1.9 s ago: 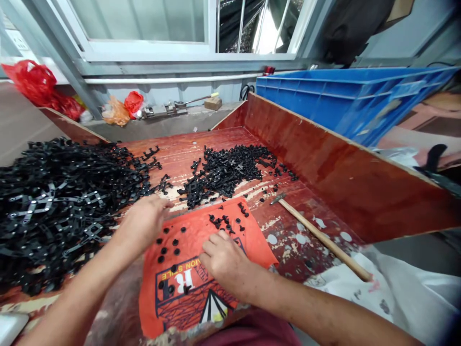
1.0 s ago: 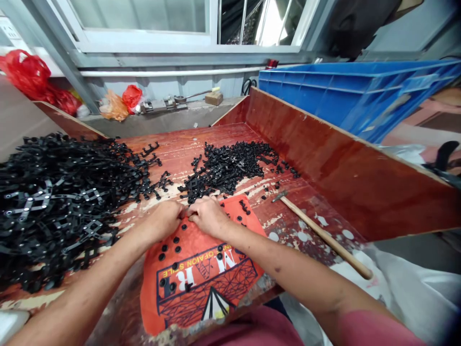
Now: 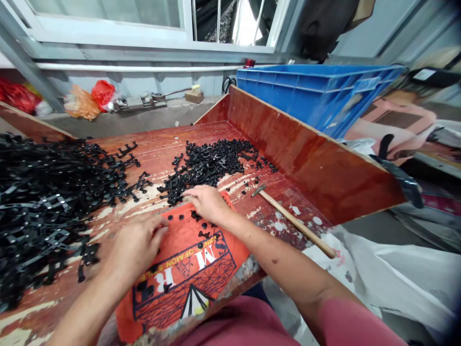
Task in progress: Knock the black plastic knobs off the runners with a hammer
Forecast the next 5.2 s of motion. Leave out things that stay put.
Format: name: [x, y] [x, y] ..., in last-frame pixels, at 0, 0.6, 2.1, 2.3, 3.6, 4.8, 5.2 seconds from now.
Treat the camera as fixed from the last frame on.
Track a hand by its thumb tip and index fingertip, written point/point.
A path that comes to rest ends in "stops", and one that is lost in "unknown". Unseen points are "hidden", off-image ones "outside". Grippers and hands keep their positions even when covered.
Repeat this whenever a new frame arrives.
left hand: [165, 226]/[168, 227] [193, 228]/[197, 230] [165, 235]/[164, 239] [164, 239]/[162, 238] [158, 243]/[158, 245] [187, 230]/[195, 225] [111, 289]/[110, 271]
right hand: [188, 201]/[185, 201] [204, 199]/[200, 202] [189, 215]/[191, 218] [189, 215]/[191, 215] [220, 226]/[215, 228] [227, 224]/[220, 226] [220, 239]/[217, 248]

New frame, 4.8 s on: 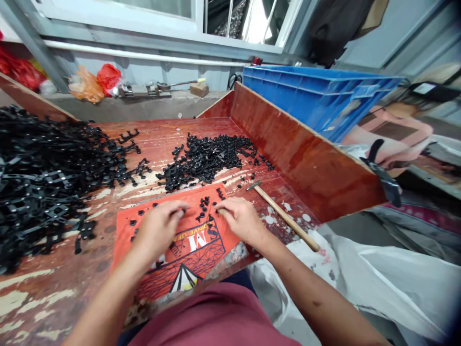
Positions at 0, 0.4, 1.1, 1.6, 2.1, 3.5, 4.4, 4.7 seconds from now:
left hand: [182, 212]/[190, 210] [108, 255]/[108, 241] [126, 250]/[128, 245] [131, 262]/[132, 256] [158, 270]/[161, 270] [149, 275]/[150, 262] [188, 197]/[189, 192] [157, 249]/[158, 253]
right hand: [220, 211]/[213, 212] [212, 225]/[209, 232] [180, 232]/[175, 233] [197, 231]/[190, 227] [213, 229]/[209, 226] [195, 229]/[192, 229] [179, 259]/[175, 264] [187, 252]/[186, 251]

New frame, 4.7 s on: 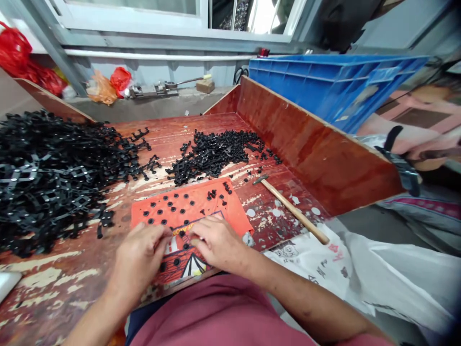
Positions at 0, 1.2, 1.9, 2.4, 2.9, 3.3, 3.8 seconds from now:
left hand: [166, 236]/[167, 240] [161, 200]/[157, 205] [191, 184]/[189, 188] [208, 187]/[211, 191] [170, 201]/[169, 205] [197, 209]/[199, 212] [175, 200]/[171, 200]
right hand: [194, 240]/[193, 239] [201, 213]/[198, 216] [200, 193]/[202, 196] [215, 192]/[217, 194] [217, 192]/[212, 192] [220, 192]/[214, 186] [199, 211]/[198, 211]

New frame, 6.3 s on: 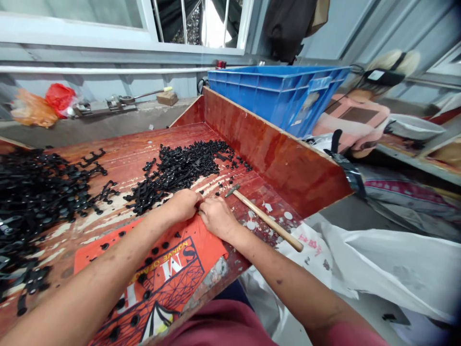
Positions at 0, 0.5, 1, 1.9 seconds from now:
right hand: [201, 210]/[201, 213] [203, 217]/[203, 220] [177, 259]/[169, 263] [180, 241]/[182, 243]

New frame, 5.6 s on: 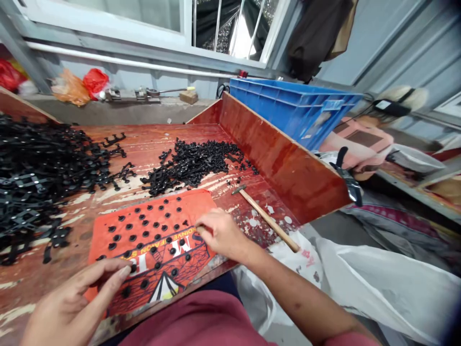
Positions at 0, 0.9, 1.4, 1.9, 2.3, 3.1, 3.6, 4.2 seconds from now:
black plastic runner: [56, 238] [56, 238] [56, 238] [56, 238] [56, 238] [78, 274] [103, 275] [104, 301]
right hand: [201, 223]/[199, 225] [231, 185]/[228, 184] [193, 225]/[193, 226] [187, 220]/[182, 218] [184, 216]/[185, 222] [167, 234]/[157, 229] [137, 263]/[119, 260] outside

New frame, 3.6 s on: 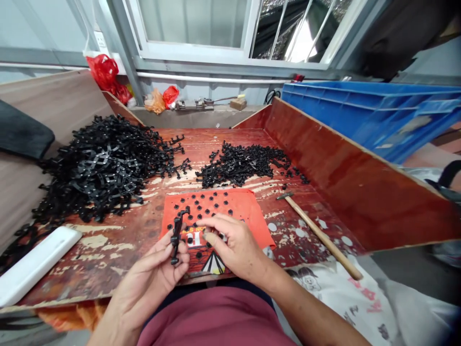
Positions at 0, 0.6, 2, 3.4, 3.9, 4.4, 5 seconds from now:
black plastic runner: [177, 235] [183, 252] [184, 312] [184, 340] [194, 302] [189, 317] [176, 328]
left hand: [177, 250]/[178, 235] [189, 274]/[186, 251] [186, 324]/[193, 299] outside [167, 296]/[163, 275] [190, 301]/[188, 275] [189, 327]/[183, 322]
right hand: [206, 231]/[196, 225] [198, 286]/[189, 285] outside [200, 344]/[190, 345] [208, 324]/[201, 322] [208, 330]/[199, 335] [198, 336]/[186, 342]

